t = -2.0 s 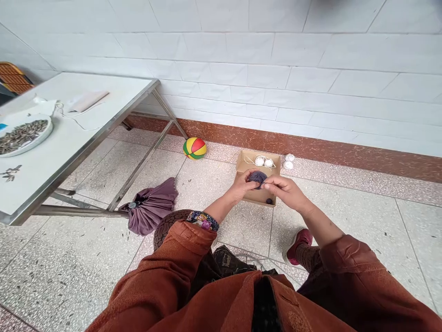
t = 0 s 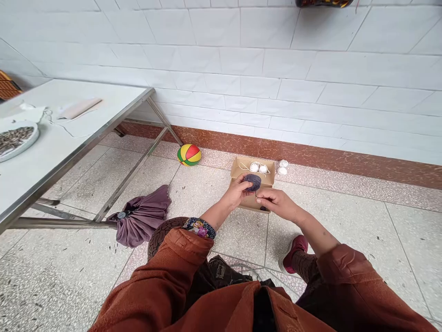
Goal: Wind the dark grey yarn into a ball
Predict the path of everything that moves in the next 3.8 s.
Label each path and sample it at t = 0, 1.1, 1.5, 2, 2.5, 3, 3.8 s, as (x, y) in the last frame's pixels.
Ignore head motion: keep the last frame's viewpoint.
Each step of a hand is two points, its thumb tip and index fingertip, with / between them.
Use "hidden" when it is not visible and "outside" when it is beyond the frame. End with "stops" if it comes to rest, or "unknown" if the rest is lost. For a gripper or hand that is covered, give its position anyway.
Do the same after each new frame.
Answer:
dark grey yarn ball: (251, 183) (249, 184) (263, 196) (249, 184) (263, 198) (258, 189) (252, 186)
left hand: (253, 184)/(253, 177) (250, 184)/(251, 178) (257, 195)/(265, 179) (250, 182)/(251, 179) (259, 194)/(266, 180) (254, 189)/(262, 178) (256, 186)/(253, 182)
right hand: (258, 199)/(259, 204) (257, 196)/(255, 201) (265, 183)/(263, 188) (257, 197)/(255, 200) (263, 184)/(262, 188) (264, 188)/(259, 190) (256, 190)/(254, 193)

